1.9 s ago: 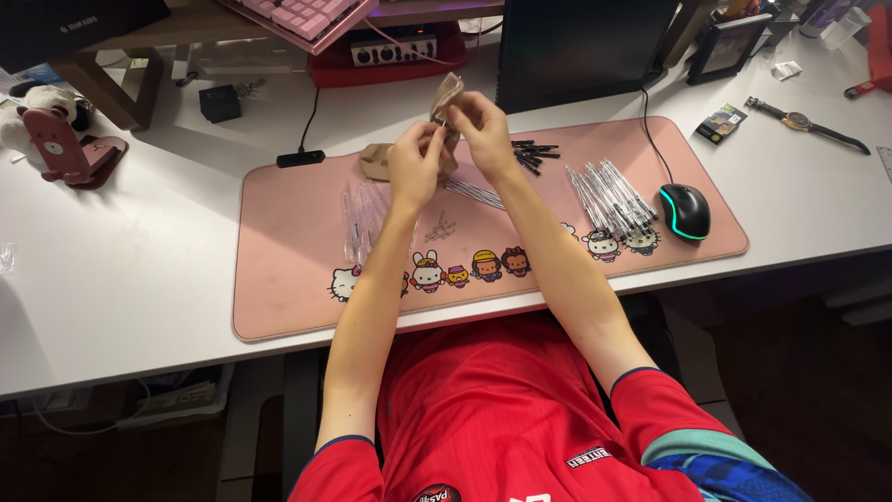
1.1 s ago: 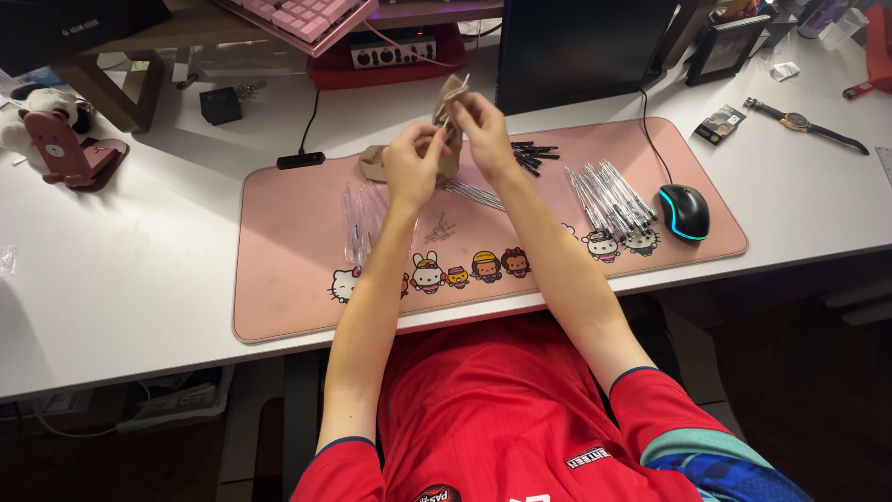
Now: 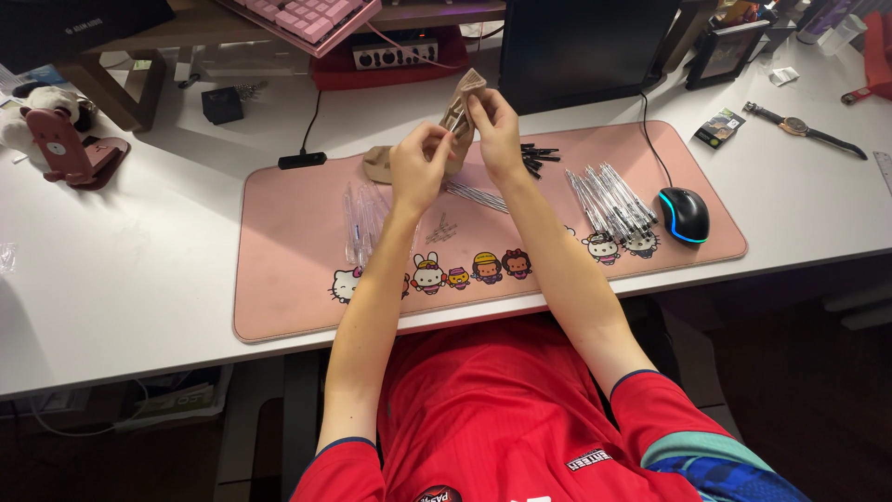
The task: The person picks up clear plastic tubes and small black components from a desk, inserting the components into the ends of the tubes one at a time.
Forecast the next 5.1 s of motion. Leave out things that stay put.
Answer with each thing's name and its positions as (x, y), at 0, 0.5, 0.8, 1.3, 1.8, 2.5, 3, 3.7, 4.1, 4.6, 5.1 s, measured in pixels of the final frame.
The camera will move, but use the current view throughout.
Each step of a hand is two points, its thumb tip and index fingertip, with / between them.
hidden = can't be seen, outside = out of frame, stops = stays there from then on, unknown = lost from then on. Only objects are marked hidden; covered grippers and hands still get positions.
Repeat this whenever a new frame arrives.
brown cloth: (454, 135) (457, 137) (456, 137) (454, 138) (446, 142) (441, 132) (436, 136) (437, 135) (427, 129) (420, 147) (420, 147)
thin pen refill: (449, 123) (452, 122) (450, 122) (448, 120) (446, 109) (436, 109) (421, 114) (408, 106) (381, 97) (412, 113) (430, 127)
left hand: (451, 135)/(452, 143) (449, 132)/(451, 141) (445, 131)/(450, 140) (446, 130)/(449, 139) (442, 127)/(447, 133) (427, 120)/(431, 125) (418, 113)/(422, 107) (402, 109)/(403, 104) (370, 106)/(374, 100) (413, 111)/(413, 106) (446, 132)/(439, 136)
right hand: (470, 95)/(464, 97) (477, 93)/(470, 93) (475, 93)/(468, 92) (470, 97)/(464, 96) (449, 107)/(444, 104) (460, 77)/(454, 81) (456, 93)/(449, 92) (454, 93)/(448, 92) (433, 77)/(429, 71) (424, 131)/(423, 110) (439, 136)/(442, 139)

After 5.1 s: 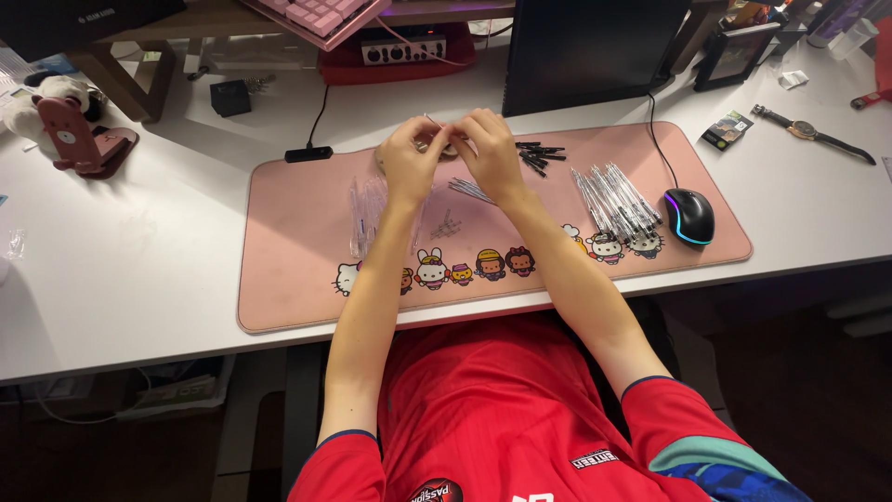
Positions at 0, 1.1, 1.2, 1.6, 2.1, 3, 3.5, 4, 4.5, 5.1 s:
thin pen refill: (438, 124) (502, 104) (501, 104) (502, 106) (502, 107) (492, 107) (474, 121) (451, 154) (439, 174) (437, 175)
clear plastic pen barrel: (420, 220) (420, 220) (420, 220) (424, 221) (427, 204) (449, 180) (446, 182) (443, 180) stops
left hand: (454, 129)/(447, 133) (433, 178)/(426, 163) (434, 173)/(425, 161) (438, 182)/(420, 186) (438, 153)/(427, 172) (463, 141)/(460, 161) (460, 138)/(453, 161) (458, 134)/(458, 149) (451, 130)/(452, 143) (448, 127)/(450, 140)
right hand: (447, 133)/(449, 136) (499, 111)/(510, 99) (498, 109)/(508, 91) (498, 110)/(504, 97) (502, 107)/(513, 85) (492, 106)/(516, 71) (476, 116)/(492, 84) (459, 126)/(462, 108) (451, 134)/(443, 125) (446, 137)/(439, 123)

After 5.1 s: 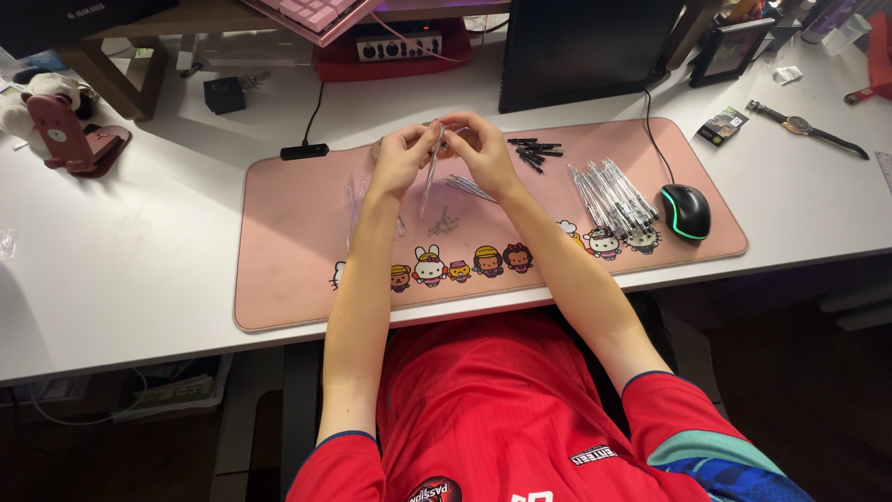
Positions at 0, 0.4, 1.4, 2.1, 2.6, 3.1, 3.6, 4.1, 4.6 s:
thin pen refill: (432, 172) (431, 170) (425, 168) (422, 198) (419, 200) (419, 200) (420, 200) (423, 207) (423, 207)
clear plastic pen barrel: (432, 173) (431, 172) (425, 168) (422, 198) (419, 200) (419, 200) (420, 200) (423, 207) (423, 207)
black pen clicker: hidden hidden hidden hidden hidden hidden hidden (492, 105) (385, 97)
left hand: (443, 124)/(444, 136) (442, 124)/(444, 136) (432, 120)/(431, 130) (430, 157)/(412, 169) (427, 169)/(410, 170) (426, 168)/(410, 169) (429, 167)/(411, 170) (424, 121)/(425, 131) (378, 109)/(379, 108)
right hand: (440, 133)/(433, 119) (440, 134)/(433, 118) (455, 123)/(451, 113) (520, 122)/(519, 118) (517, 141)/(519, 138) (521, 140)/(520, 137) (518, 139)/(521, 135) (482, 112)/(487, 98) (403, 102)/(401, 91)

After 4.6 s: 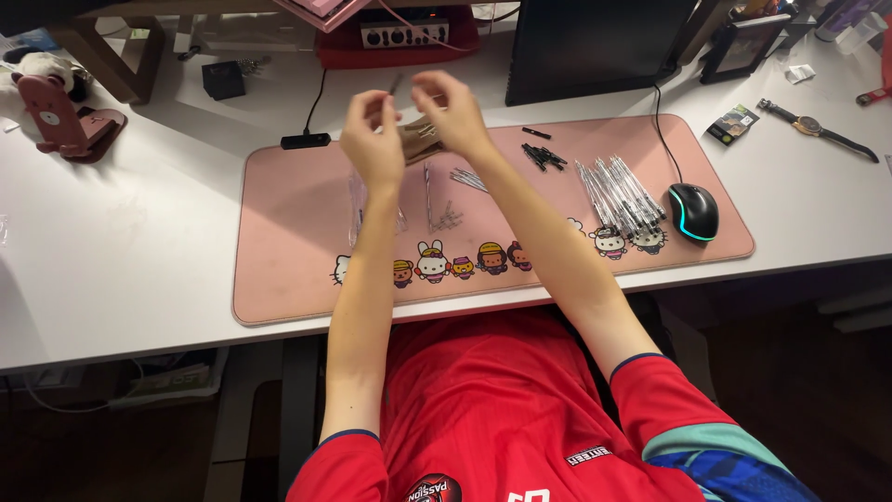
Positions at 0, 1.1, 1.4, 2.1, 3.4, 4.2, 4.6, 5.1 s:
brown cloth: (417, 138) (459, 115) (460, 122) (462, 127) (466, 125) (463, 130) stops
black pen clicker: (394, 86) (448, 100) (450, 105) (449, 108) (451, 106) (444, 107) (446, 107) (429, 101)
left hand: (387, 98)/(388, 97) (455, 117)/(456, 117) (460, 127)/(452, 120) (455, 119)/(452, 114) (446, 117)/(446, 118) (440, 106)/(436, 105) (444, 107)/(438, 103) (415, 97)/(416, 95)
right hand: (412, 92)/(411, 81) (460, 105)/(455, 104) (461, 105)/(463, 111) (452, 107)/(452, 105) (471, 94)/(462, 94) (447, 112)/(447, 107) (448, 110)/(452, 110) (455, 103)/(455, 103)

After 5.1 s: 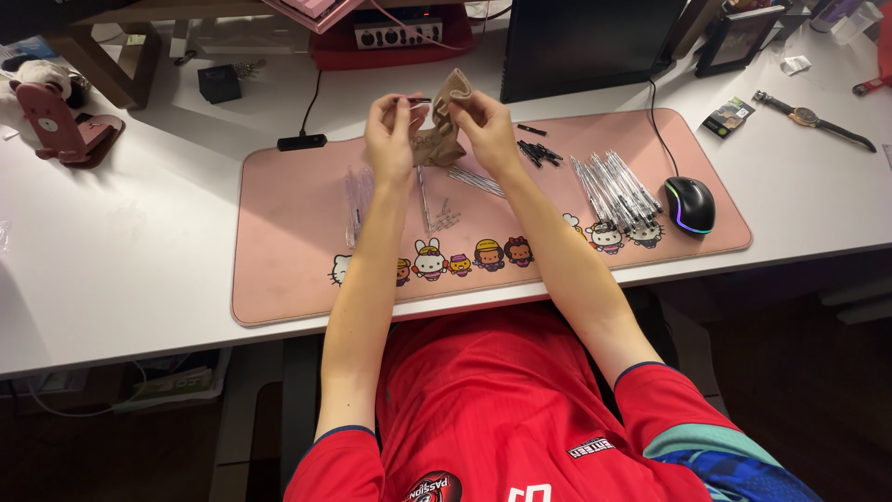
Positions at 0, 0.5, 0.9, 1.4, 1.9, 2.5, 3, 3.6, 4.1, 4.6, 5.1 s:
black pen clicker: (420, 102) (432, 109) (440, 112) (443, 112) (445, 115) (447, 113) (442, 106) (442, 107) (442, 113) (426, 108) (422, 113)
left hand: (405, 98)/(406, 95) (435, 110)/(424, 108) (444, 115)/(437, 116) (438, 122)/(438, 121) (440, 118)/(445, 121) (440, 117)/(443, 125) (437, 113)/(440, 133) (438, 115)/(442, 124) (437, 116)/(445, 130) (423, 105)/(424, 108) (414, 105)/(413, 103)

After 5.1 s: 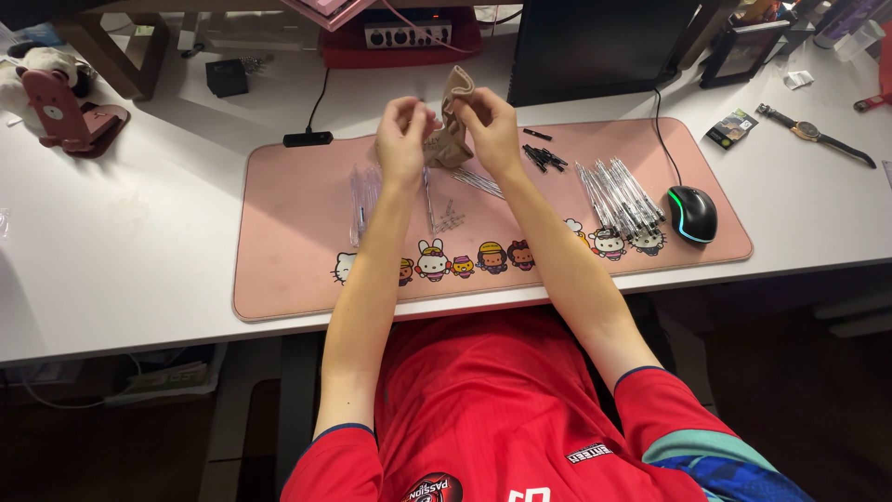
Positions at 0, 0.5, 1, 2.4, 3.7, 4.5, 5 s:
thin pen refill: (428, 199) (428, 199) (428, 199) (428, 199) (437, 197) (456, 162) (467, 168)
clear plastic pen barrel: (428, 199) (428, 199) (428, 199) (428, 199) (437, 195) (456, 159) (469, 166)
black pen clicker: (429, 113) (443, 110) (422, 88) (497, 87) (488, 89) (483, 101) (486, 116)
left hand: (422, 105)/(420, 102) (445, 114)/(439, 109) (413, 104)/(411, 101) (443, 157)/(426, 165) (432, 163)/(423, 165) (461, 127)/(465, 121) (475, 146)/(476, 138)
right hand: (455, 101)/(452, 102) (450, 102)/(450, 102) (458, 75)/(453, 80) (486, 100)/(488, 101) (499, 97)/(496, 100) (499, 96)/(501, 96) (496, 96)/(492, 93)

